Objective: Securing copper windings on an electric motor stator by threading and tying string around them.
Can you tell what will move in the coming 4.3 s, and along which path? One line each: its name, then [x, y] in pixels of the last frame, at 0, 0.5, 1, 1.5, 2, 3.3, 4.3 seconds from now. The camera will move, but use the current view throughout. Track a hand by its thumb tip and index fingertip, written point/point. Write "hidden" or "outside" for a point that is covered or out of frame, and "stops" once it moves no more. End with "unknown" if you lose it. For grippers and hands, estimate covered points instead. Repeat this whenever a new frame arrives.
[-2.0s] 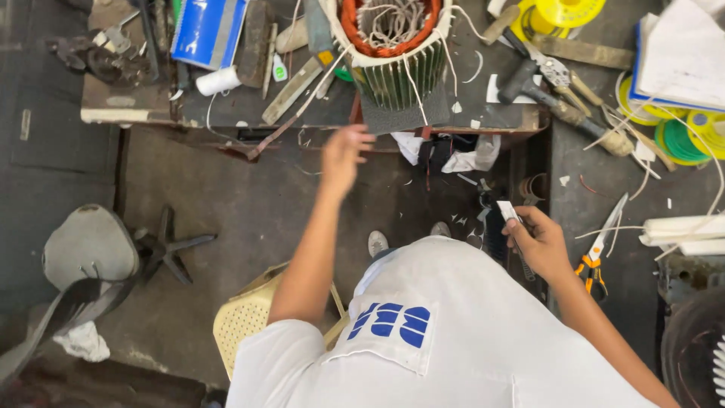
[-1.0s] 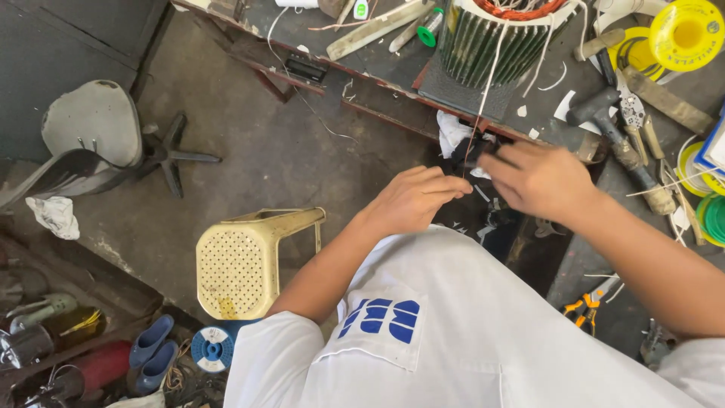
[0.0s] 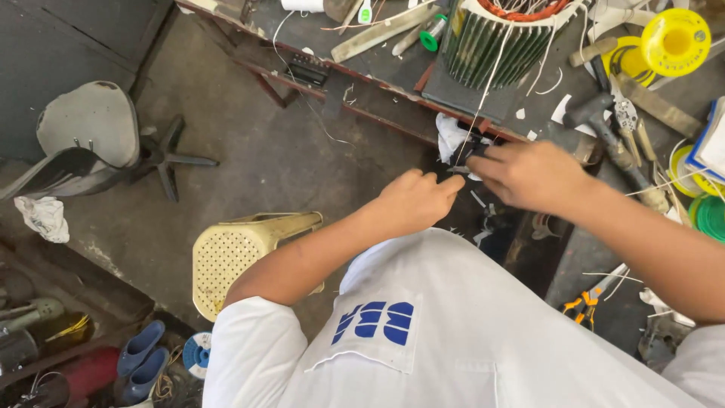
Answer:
metal utility knife: [464, 170] [466, 122] [473, 117] [459, 143] [454, 165] hidden [464, 115]
white-sleeved copper lead wire: [481, 102] [467, 103] [466, 105] [465, 107] [469, 108] [458, 99] [460, 100]
left hand: [437, 189]/[443, 195] [437, 190]/[444, 189] [428, 188]/[435, 186] [422, 194]/[428, 195] [436, 203]/[433, 198] [407, 182]/[415, 170] [419, 184]/[427, 175]
right hand: [484, 176]/[476, 167] [474, 135]/[474, 131] [476, 124]/[477, 115] [477, 158]/[475, 154] [467, 177]/[466, 176] [449, 164]/[447, 161] [466, 113]/[484, 122]

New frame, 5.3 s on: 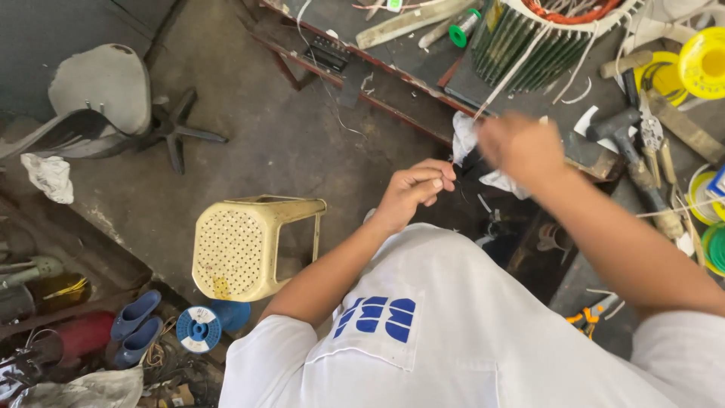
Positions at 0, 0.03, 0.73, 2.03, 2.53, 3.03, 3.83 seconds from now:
metal utility knife: hidden hidden hidden [530, 214] [531, 221] [529, 224] [520, 188]
white-sleeved copper lead wire: [492, 97] [495, 96] [500, 98] [513, 95] [513, 95] [495, 87] [518, 99]
left hand: [441, 183]/[449, 183] [442, 183]/[451, 184] [439, 191]/[441, 193] [448, 174]/[495, 179] [417, 160]/[450, 155] [419, 152]/[435, 148] [457, 183]/[449, 193]
right hand: [480, 141]/[494, 146] [474, 155]/[486, 158] [482, 160]/[493, 163] [551, 181]/[537, 190] [534, 218]/[537, 194] [528, 228]/[536, 201] [540, 205]/[532, 180]

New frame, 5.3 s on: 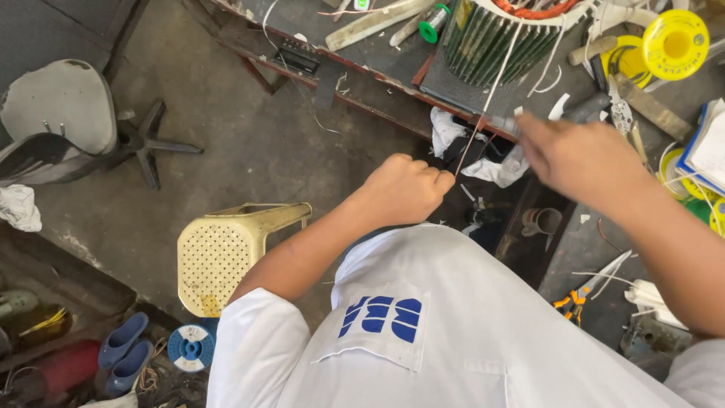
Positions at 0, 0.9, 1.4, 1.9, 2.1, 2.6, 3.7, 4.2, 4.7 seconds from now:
metal utility knife: [510, 126] [487, 136] [481, 143] [464, 184] [465, 185] [483, 148] [477, 147] [556, 164] [532, 177]
white-sleeved copper lead wire: [488, 102] [481, 97] [478, 98] [480, 95] [479, 97] [484, 99] [479, 93] [485, 101] [478, 85]
left hand: [425, 184]/[423, 195] [430, 189]/[439, 189] [424, 187]/[436, 194] [426, 186]/[438, 198] [426, 188]/[438, 198] [426, 197]/[427, 190] [398, 183]/[408, 199] [370, 162]/[415, 179] [413, 151]/[420, 161]
right hand: [525, 148]/[523, 115] [498, 157]/[490, 133] [495, 166]/[491, 145] [483, 196]/[471, 177] [483, 195]/[472, 180] [506, 173]/[494, 149] [495, 171]/[494, 158] [554, 166]/[550, 150] [532, 186]/[531, 169]

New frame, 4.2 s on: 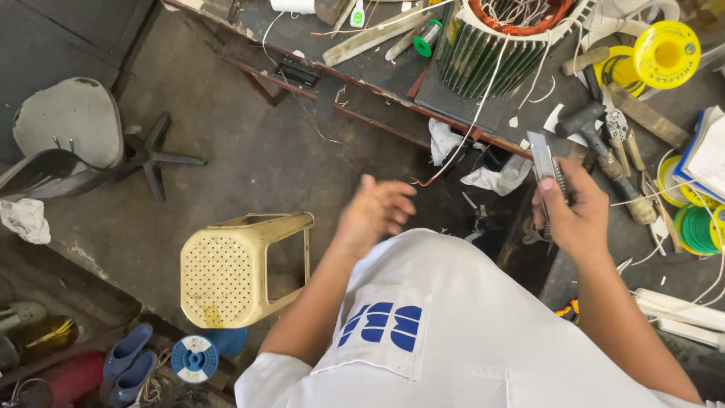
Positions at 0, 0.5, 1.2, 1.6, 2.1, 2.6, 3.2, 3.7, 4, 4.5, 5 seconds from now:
metal utility knife: [548, 176] [525, 189] [476, 192] [473, 185] [482, 149] [493, 140] [493, 140] [476, 189] [484, 190] [507, 137] [466, 193]
white-sleeved copper lead wire: [477, 114] [468, 100] [477, 112] [476, 110] [477, 112] [479, 112] [478, 112] [482, 111] [483, 113] [484, 112] [474, 106]
left hand: [365, 176]/[410, 192] [406, 165]/[413, 175] [413, 194]/[431, 190] [414, 194]/[429, 192] [410, 200]/[431, 189] [407, 204]/[430, 191] [412, 199]/[430, 194] [427, 196]/[429, 208] [421, 203]/[429, 211] [416, 204]/[424, 208] [424, 201]/[435, 200]
right hand: [546, 178]/[543, 162] [525, 198]/[525, 181] [494, 204]/[486, 184] [493, 196]/[480, 178] [515, 167]/[501, 138] [539, 154]/[522, 136] [513, 158]/[506, 133] [495, 201]/[480, 180] [502, 204]/[487, 185] [517, 154]/[520, 123] [480, 207]/[472, 189]

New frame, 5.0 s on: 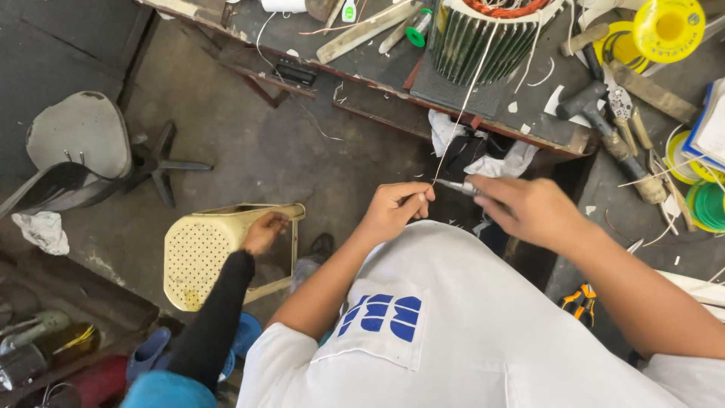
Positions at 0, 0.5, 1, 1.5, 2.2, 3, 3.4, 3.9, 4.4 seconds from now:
metal utility knife: [464, 188] [491, 128] [458, 194] [582, 172] [530, 200] [476, 184] [486, 135] [470, 172] [471, 147]
left hand: [423, 198]/[434, 196] [431, 202]/[441, 203] [421, 197]/[432, 197] [409, 187]/[462, 206] [406, 178]/[418, 182] [413, 191]/[422, 193] [408, 194]/[419, 194] [409, 196]/[418, 200] [413, 196]/[428, 189]
right hand: [479, 202]/[470, 184] [501, 144]/[497, 124] [475, 205]/[465, 191] [583, 172]/[584, 157] [529, 205]/[525, 189] [496, 195]/[486, 174] [505, 154]/[505, 136] [491, 183]/[477, 165] [474, 161]/[470, 138]

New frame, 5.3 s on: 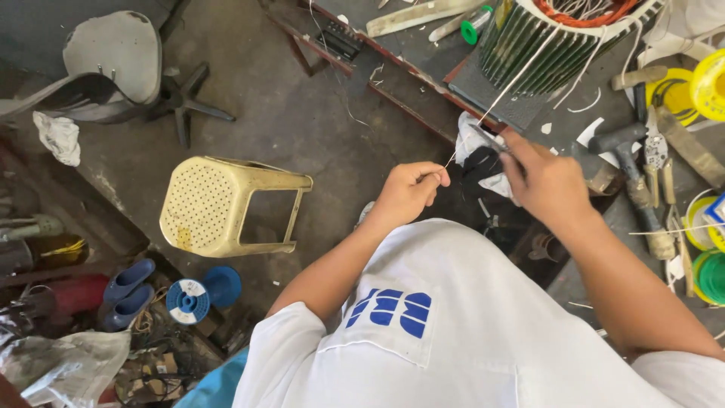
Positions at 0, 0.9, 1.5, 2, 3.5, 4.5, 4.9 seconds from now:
metal utility knife: [496, 144] [461, 203] [497, 206] [534, 201] [512, 134] [519, 219] [533, 247]
white-sleeved copper lead wire: [502, 95] [509, 103] [508, 97] [508, 89] [503, 101] [517, 103] [569, 53]
left hand: [434, 178]/[447, 183] [430, 200]/[443, 204] [424, 159]/[475, 155] [483, 166]/[467, 157] [440, 177]/[444, 181] [398, 123]/[398, 130] [572, 32]/[570, 46]
right hand: [504, 158]/[503, 136] [474, 214]/[466, 197] [495, 216]/[492, 196] [533, 214]/[531, 196] [519, 154]/[520, 133] [515, 226]/[517, 209] [530, 257]/[533, 244]

